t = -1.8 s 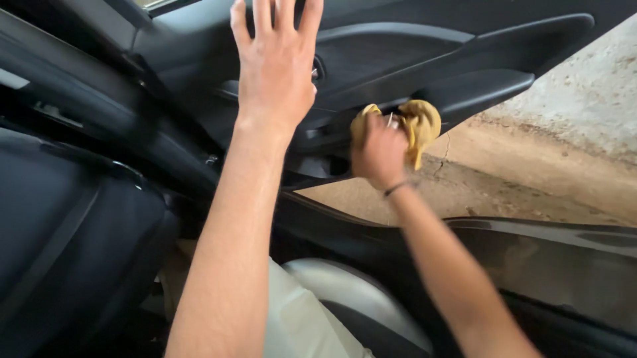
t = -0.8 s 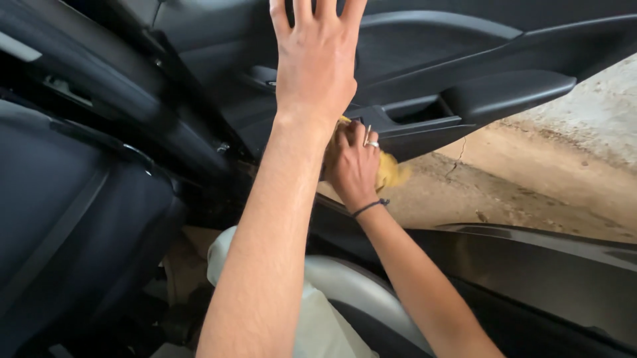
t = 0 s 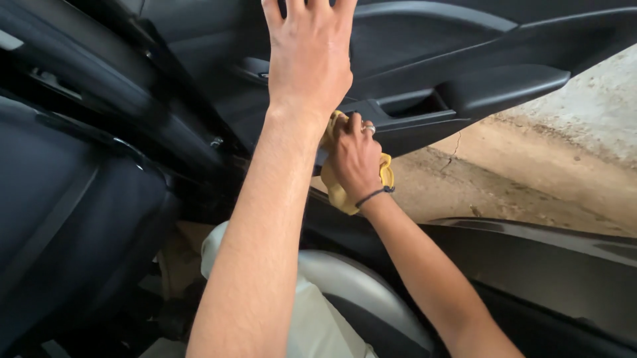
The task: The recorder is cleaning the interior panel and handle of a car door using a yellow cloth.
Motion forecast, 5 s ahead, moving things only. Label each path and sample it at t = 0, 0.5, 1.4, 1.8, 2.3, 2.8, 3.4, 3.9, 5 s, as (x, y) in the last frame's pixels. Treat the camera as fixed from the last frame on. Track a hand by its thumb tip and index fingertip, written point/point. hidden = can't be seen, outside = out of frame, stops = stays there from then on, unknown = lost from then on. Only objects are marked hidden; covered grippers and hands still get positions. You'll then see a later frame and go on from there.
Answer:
yellow cloth: (353, 171) (340, 174) (430, 109) (392, 155) (378, 198) (363, 182) (396, 181) (436, 133) (344, 136)
left hand: (321, 42)/outside (321, 43)/outside (317, 38)/outside (318, 59)/outside (365, 161)/(363, 157) (352, 152)/(347, 152) (366, 155)/(366, 151) (344, 94)/(335, 47) (295, 69)/outside
right hand: (340, 146)/(342, 121) (338, 143)/(340, 120) (501, 71)/(493, 79) (423, 95)/(409, 100) (382, 142)/(385, 159) (404, 130)/(411, 133) (424, 139)/(404, 127) (428, 121)/(446, 96) (339, 138)/(353, 114)

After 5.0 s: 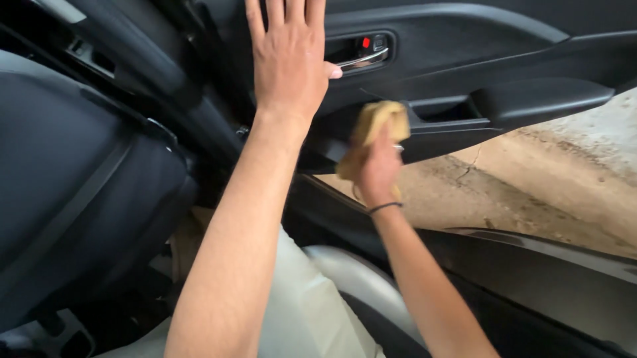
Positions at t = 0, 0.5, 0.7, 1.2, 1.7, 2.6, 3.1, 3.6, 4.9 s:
yellow cloth: (374, 139) (305, 190) (322, 186) (320, 131) (404, 71) (357, 4) (308, 4) (450, 39) outside
right hand: (368, 140)/(387, 118) (284, 153)/(288, 149) (287, 166)/(294, 162) (320, 112)/(329, 94) (389, 66)/(420, 41) outside outside outside outside

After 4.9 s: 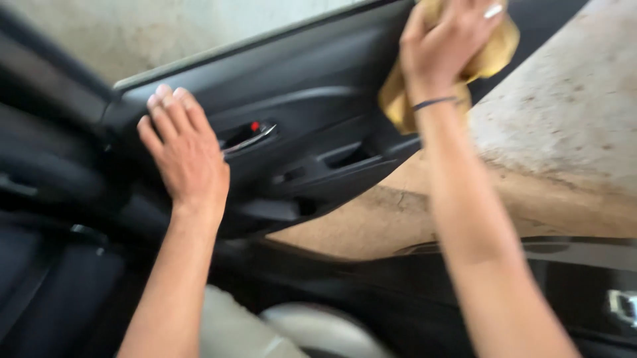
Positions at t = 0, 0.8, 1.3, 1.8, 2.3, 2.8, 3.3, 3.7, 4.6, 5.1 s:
yellow cloth: (453, 60) (482, 60) (482, 81) (429, 101) (369, 123) (412, 133) (339, 173) (341, 168) (381, 137) (346, 158)
left hand: (217, 149)/(178, 92) (298, 113)/(304, 47) (301, 110)/(303, 45) (297, 104)/(299, 47) (304, 99)/(302, 46) (301, 100)/(302, 46) (306, 96)/(305, 47) (304, 99)/(306, 45) (301, 104)/(305, 49) (315, 99)/(312, 50)
right hand: (423, 14)/outside (476, 5)/(482, 12) outside/(551, 4) unknown

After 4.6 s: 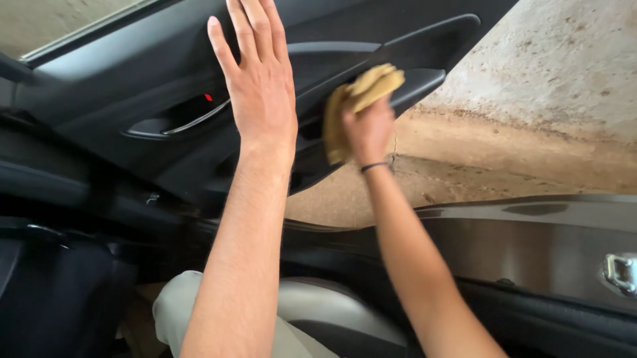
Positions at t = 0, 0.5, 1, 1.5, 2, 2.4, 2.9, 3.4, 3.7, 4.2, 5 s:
yellow cloth: (358, 104) (321, 130) (284, 162) (245, 195) (239, 157) (243, 175) (179, 157) (182, 153) (212, 121) (162, 134) outside
left hand: (262, 70)/outside (277, 63)/outside (241, 84)/(255, 8) (171, 161)/(169, 121) (211, 180)/(172, 154) (235, 192)/(230, 181) (208, 194)/(204, 177) (189, 183)/(175, 163) (207, 177)/(190, 154) (159, 162)/(147, 141) (14, 92)/outside
right hand: (349, 95)/(373, 86) (302, 136)/(330, 122) (236, 180)/(238, 163) (243, 192)/(251, 167) (226, 173)/(236, 136) (232, 167)/(240, 137) (163, 150)/(176, 126) (168, 155)/(181, 130) (200, 135)/(203, 115) (165, 157)/(174, 140) (96, 33)/(74, 26)

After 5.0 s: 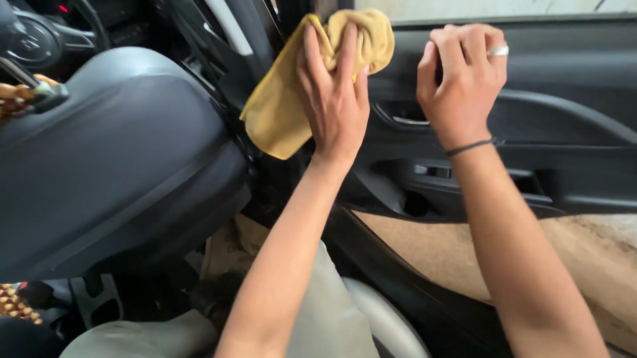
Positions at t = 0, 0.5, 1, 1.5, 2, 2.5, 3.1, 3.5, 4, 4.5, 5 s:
yellow cloth: (311, 78) (327, 58) (344, 39) (333, 188) (361, 153) (472, 181) (414, 189) (427, 221) (433, 219) (442, 224) (451, 231)

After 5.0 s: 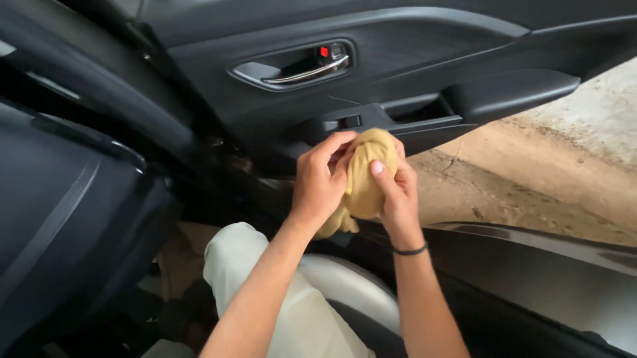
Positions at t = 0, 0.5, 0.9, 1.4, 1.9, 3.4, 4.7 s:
yellow cloth: (364, 179) (377, 124) (372, 133) (424, 105) (435, 92) (478, 81) (504, 97)
left hand: (349, 152)/(354, 135) (333, 83)/(320, 14) (338, 91)/(325, 20) (338, 85)/(326, 23) (331, 86)/(324, 19) (378, 94)/outside (362, 81)/outside
right hand: (374, 164)/(366, 147) (377, 102)/(413, 88) (407, 85)/(416, 75) (415, 74)/(436, 69) (421, 48)/(498, 51) (485, 54)/(498, 49) (529, 75)/(557, 72)

